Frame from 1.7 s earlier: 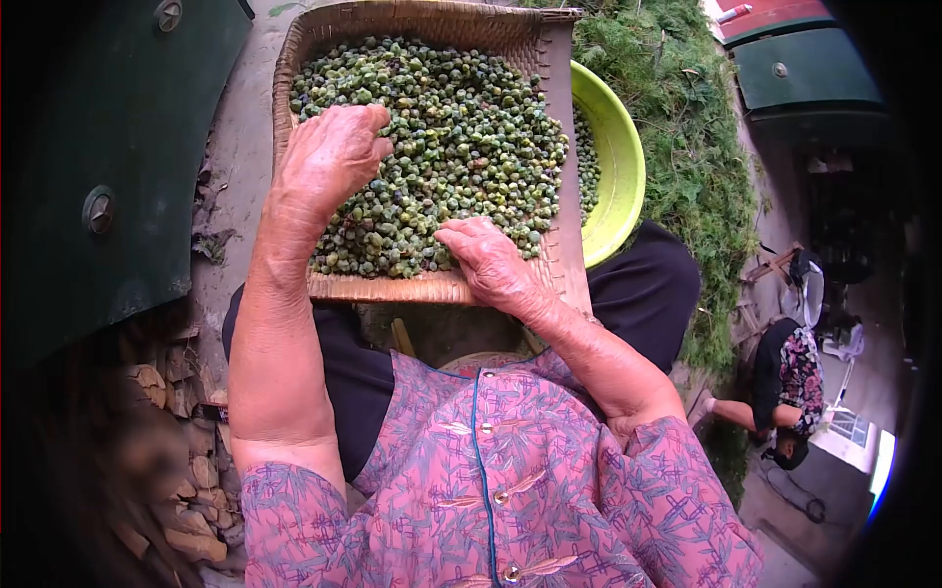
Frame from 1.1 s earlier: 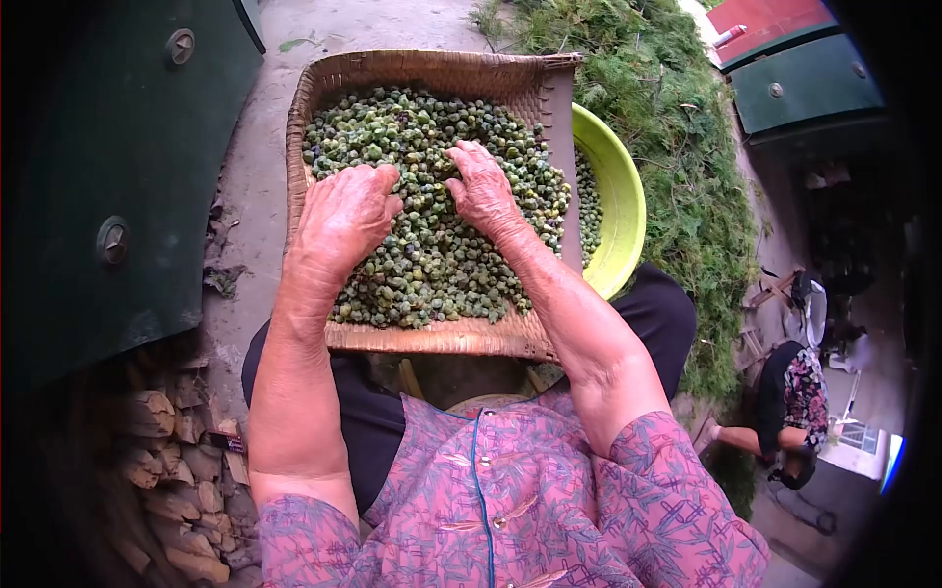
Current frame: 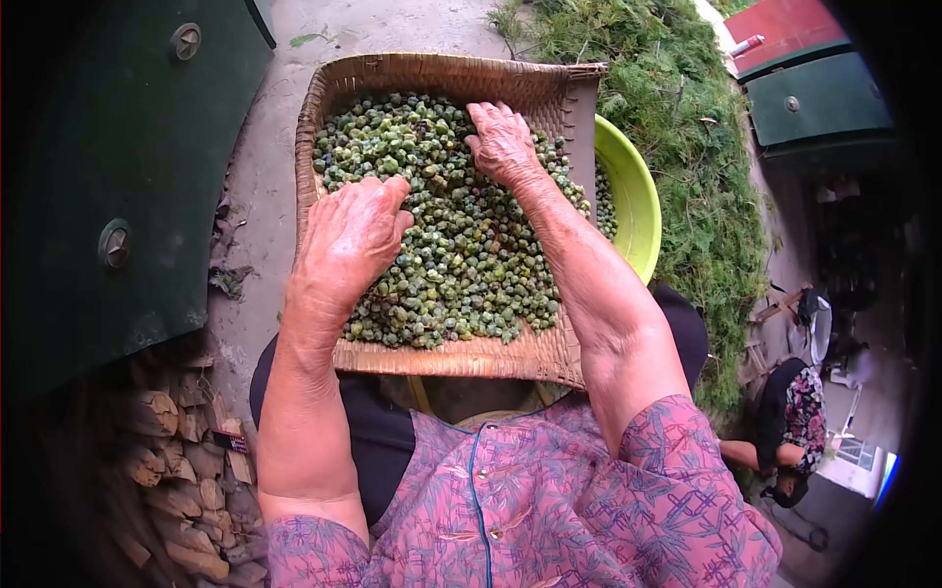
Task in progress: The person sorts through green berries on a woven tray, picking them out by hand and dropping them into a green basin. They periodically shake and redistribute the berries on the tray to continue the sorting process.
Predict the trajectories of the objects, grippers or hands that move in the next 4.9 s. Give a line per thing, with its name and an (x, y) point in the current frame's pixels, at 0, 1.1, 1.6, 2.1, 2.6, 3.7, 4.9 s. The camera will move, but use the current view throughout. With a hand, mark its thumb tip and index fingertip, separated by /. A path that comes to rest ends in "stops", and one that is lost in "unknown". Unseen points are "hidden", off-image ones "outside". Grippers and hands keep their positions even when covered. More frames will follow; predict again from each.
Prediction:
woven wicker tray: (447, 220) (447, 220) (447, 220) (447, 220) (447, 220) (459, 211) (456, 202)
pile of green berries: (442, 219) (450, 225) (446, 222) (453, 225) (455, 217) (467, 228) (475, 230)
left hand: (405, 215)/(401, 190) (411, 226)/(404, 201) (407, 228)/(400, 204) (404, 227)/(402, 201) (408, 237)/(406, 210) (356, 250)/(351, 221) (306, 291)/(291, 257)
right hand: (470, 141)/(473, 108) (483, 287)/(479, 258) (502, 218)/(485, 200) (533, 252)/(528, 225) (496, 271)/(483, 251) (521, 341)/(521, 325) (570, 341)/(578, 322)

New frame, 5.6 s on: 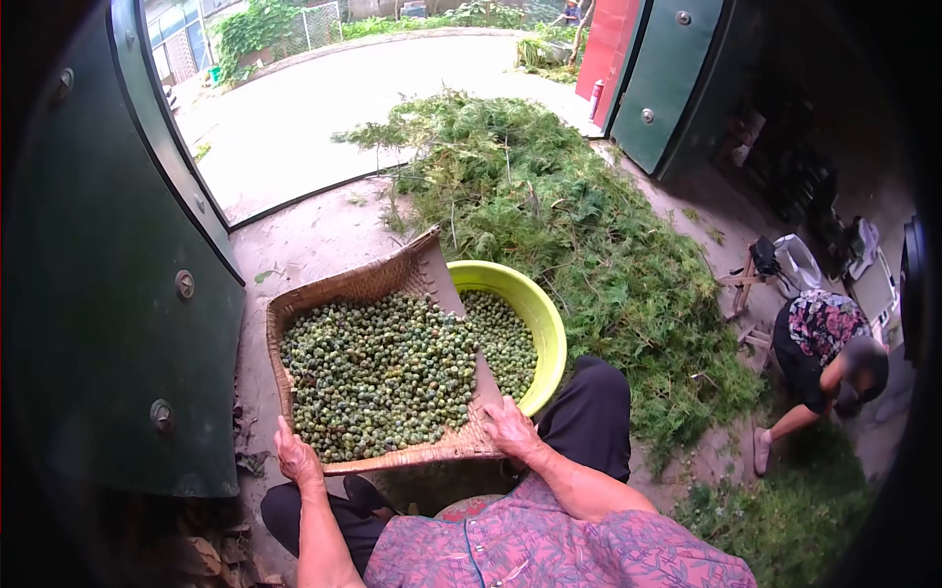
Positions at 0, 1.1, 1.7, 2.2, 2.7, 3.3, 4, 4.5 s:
right hand: (485, 427)/(486, 410) (492, 409)/(494, 396) (492, 409)/(493, 398) (492, 409)/(494, 396) (493, 409)/(496, 397) (495, 410)/(491, 403) (497, 449)/(496, 430) (427, 424)/(420, 404)

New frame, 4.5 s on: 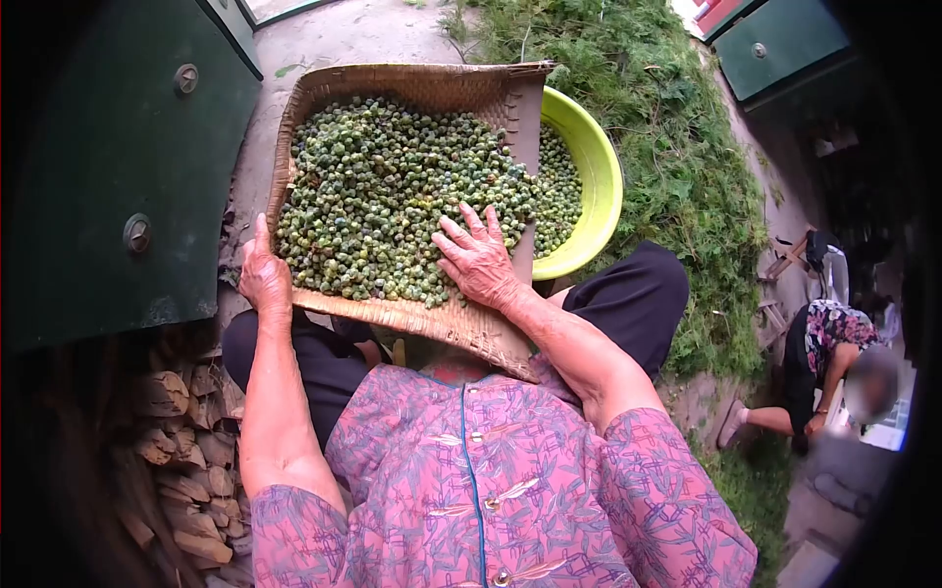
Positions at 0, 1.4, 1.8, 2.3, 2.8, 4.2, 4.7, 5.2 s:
pile of green berries: (402, 198) (398, 201) (391, 202) (388, 197) (391, 201) (379, 200) stops
right hand: (445, 262)/(441, 235) (497, 241)/(495, 219) (523, 198)/(514, 180) (422, 190)/(417, 171) (514, 169)/(521, 143) (455, 229)/(451, 208) (425, 304)/(415, 289) (444, 282)/(432, 266)

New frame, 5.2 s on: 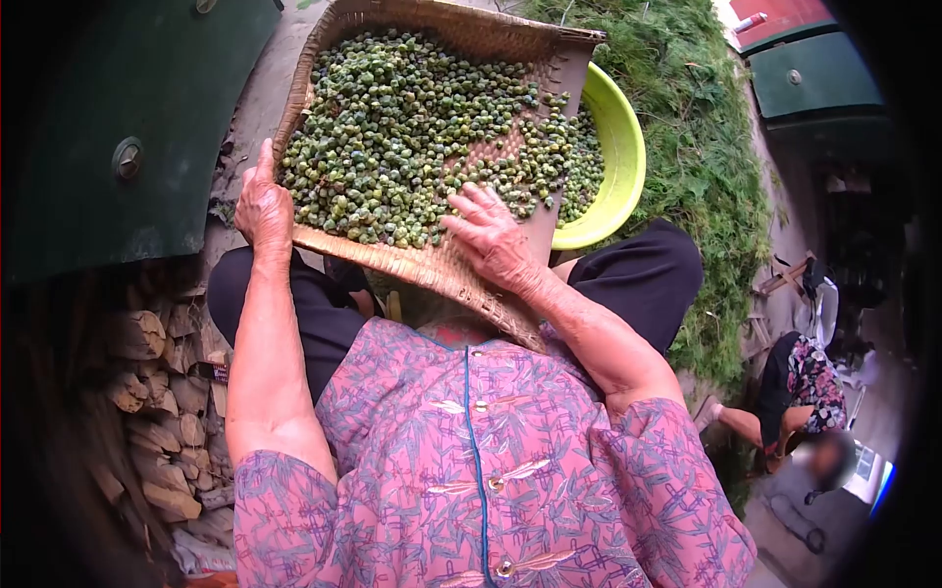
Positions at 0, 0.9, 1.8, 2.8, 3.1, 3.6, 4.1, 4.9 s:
right hand: (461, 232)/(452, 213) (472, 185)/(461, 166) (520, 160)/(517, 143) (488, 172)/(494, 159) (484, 174)/(487, 159) (481, 173)/(481, 161) (482, 168)/(482, 160) (403, 308)/(402, 301)

